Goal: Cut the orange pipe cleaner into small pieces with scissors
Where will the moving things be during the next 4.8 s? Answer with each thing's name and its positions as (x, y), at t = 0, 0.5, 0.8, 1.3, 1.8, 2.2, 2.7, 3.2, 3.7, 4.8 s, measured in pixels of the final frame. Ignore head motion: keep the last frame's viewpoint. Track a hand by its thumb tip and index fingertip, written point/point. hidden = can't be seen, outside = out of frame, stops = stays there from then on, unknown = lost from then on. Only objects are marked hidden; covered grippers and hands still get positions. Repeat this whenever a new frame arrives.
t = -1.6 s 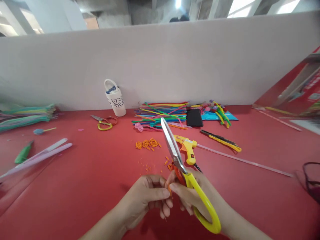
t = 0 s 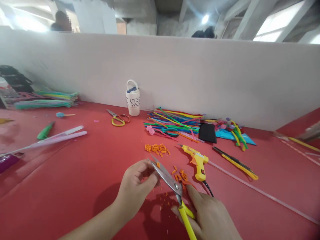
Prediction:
large scissors with yellow and red handles: (179, 193) (194, 187) (199, 191) (192, 192) (192, 184) (186, 182) (186, 191) (184, 192) (184, 192) (203, 185)
short orange pipe cleaner piece: (158, 165) (172, 187) (177, 202) (178, 200) (166, 168) (161, 164) (156, 161) (157, 163) (158, 165) (181, 195)
left hand: (156, 174)/(160, 176) (173, 190)/(169, 193) (175, 207)/(177, 211) (177, 209)/(176, 208) (169, 173)/(166, 174) (165, 169)/(163, 171) (159, 165)/(158, 167) (160, 168)/(159, 169) (160, 168)/(160, 168) (183, 201)/(180, 204)
right hand: (175, 205)/(187, 205) (183, 196)/(183, 205) (179, 198)/(183, 204) (180, 199)/(182, 201) (189, 192)/(191, 191) (187, 192)/(191, 192) (182, 200)/(189, 200) (181, 203)/(190, 200) (181, 204)/(192, 205) (187, 192)/(186, 195)

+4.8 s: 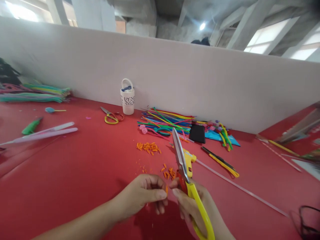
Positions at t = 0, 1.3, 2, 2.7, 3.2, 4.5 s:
large scissors with yellow and red handles: (188, 180) (172, 186) (171, 186) (172, 185) (172, 186) (183, 189)
short orange pipe cleaner piece: (166, 189) (146, 157) (146, 159) (145, 158) (143, 158) (168, 199)
left hand: (168, 194)/(166, 198) (148, 161)/(149, 164) (147, 161)/(150, 163) (147, 161)/(148, 163) (144, 163)/(143, 165) (165, 211)/(165, 209)
right hand: (173, 186)/(172, 189) (168, 198)/(179, 198) (170, 196)/(177, 195) (172, 196)/(179, 199) (169, 199)/(179, 202) (174, 194)/(176, 200)

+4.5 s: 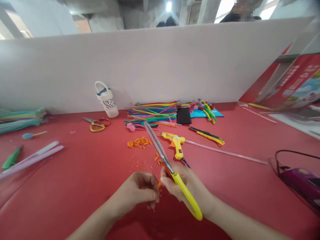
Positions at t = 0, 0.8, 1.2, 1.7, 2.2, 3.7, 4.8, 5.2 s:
large scissors with yellow and red handles: (171, 171) (170, 173) (172, 170) (171, 170) (171, 172) (161, 174) (162, 174) (166, 174)
short orange pipe cleaner piece: (159, 185) (160, 184) (158, 178) (160, 183) (159, 180) (129, 156) (128, 155) (128, 153)
left hand: (158, 196)/(158, 194) (160, 186)/(158, 188) (157, 181)/(157, 186) (162, 186)/(161, 188) (159, 183)/(159, 187) (131, 159)/(128, 162) (130, 158)/(128, 163) (130, 156)/(131, 160)
right hand: (164, 179)/(166, 183) (161, 181)/(165, 185) (162, 179)/(162, 179) (163, 180)/(167, 184) (161, 180)/(163, 181) (161, 182)/(169, 180) (169, 180)/(171, 181) (162, 182)/(172, 183)

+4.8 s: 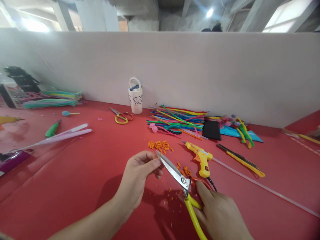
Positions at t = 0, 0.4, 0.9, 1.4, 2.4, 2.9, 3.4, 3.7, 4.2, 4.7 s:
large scissors with yellow and red handles: (186, 187) (192, 189) (199, 193) (190, 194) (204, 170) (200, 171) (188, 168) (199, 167) (200, 166) (197, 173)
short orange pipe cleaner piece: (158, 157) (158, 155) (185, 196) (185, 195) (167, 151) hidden hidden hidden hidden hidden
left hand: (160, 161)/(158, 165) (161, 159)/(161, 163) (181, 198)/(185, 205) (178, 201)/(187, 211) (164, 156)/(168, 157) (169, 154)/(169, 158) (170, 178)/(171, 179) (162, 172)/(169, 169) (174, 150)/(176, 151) (179, 171)/(178, 168)
right hand: (193, 196)/(197, 199) (186, 196)/(199, 202) (189, 198)/(195, 202) (191, 200)/(197, 204) (200, 175)/(210, 184) (198, 178)/(209, 184) (188, 177)/(197, 182) (194, 174)/(203, 181) (197, 173)/(205, 179) (191, 179)/(193, 183)

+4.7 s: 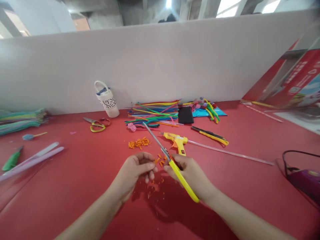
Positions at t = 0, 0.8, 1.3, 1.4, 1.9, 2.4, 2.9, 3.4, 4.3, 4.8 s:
large scissors with yellow and red handles: (170, 161) (165, 174) (164, 174) (163, 175) (163, 174) (163, 173) (162, 173) (171, 165) (164, 173) (163, 174)
short orange pipe cleaner piece: (157, 161) (158, 175) (134, 154) (133, 156) (130, 153) (129, 155) (130, 155) (157, 175) (134, 156) (130, 154)
left hand: (154, 163)/(153, 161) (157, 178)/(154, 180) (137, 160)/(135, 161) (135, 160)/(135, 160) (132, 158)/(133, 161) (132, 157)/(133, 160) (131, 157)/(133, 159) (158, 180)/(159, 183) (137, 160)/(136, 163) (132, 161)/(134, 160)
right hand: (166, 167)/(168, 170) (163, 181)/(172, 181) (165, 181)/(172, 180) (165, 183)/(171, 181) (167, 182)/(169, 179) (168, 181)/(169, 177) (169, 180)/(170, 178) (161, 175)/(162, 176) (164, 180)/(170, 178) (167, 183)/(169, 179)

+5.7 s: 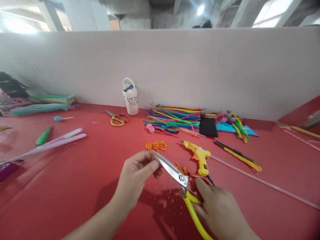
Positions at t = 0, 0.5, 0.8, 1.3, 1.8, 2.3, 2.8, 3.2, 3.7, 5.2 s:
large scissors with yellow and red handles: (184, 184) (201, 181) (196, 187) (184, 184) (183, 185) (184, 185) (184, 184) (200, 181) (196, 185) (183, 186)
short orange pipe cleaner piece: (155, 157) (186, 194) (185, 196) (157, 156) (156, 157) (156, 157) (156, 156) (182, 185) (187, 199) (156, 158)
left hand: (159, 162)/(160, 164) (189, 198)/(191, 205) (188, 201)/(186, 199) (160, 162)/(160, 164) (158, 161)/(161, 164) (159, 162)/(161, 164) (158, 160)/(159, 163) (182, 188)/(181, 192) (189, 201)/(186, 200) (159, 164)/(161, 165)
right hand: (191, 192)/(196, 196) (188, 189)/(188, 192) (187, 196)/(193, 198) (180, 198)/(194, 196) (182, 193)/(193, 195) (182, 195)/(193, 197) (186, 192)/(195, 197) (188, 187)/(189, 193) (188, 197)/(194, 200) (181, 198)/(193, 198)

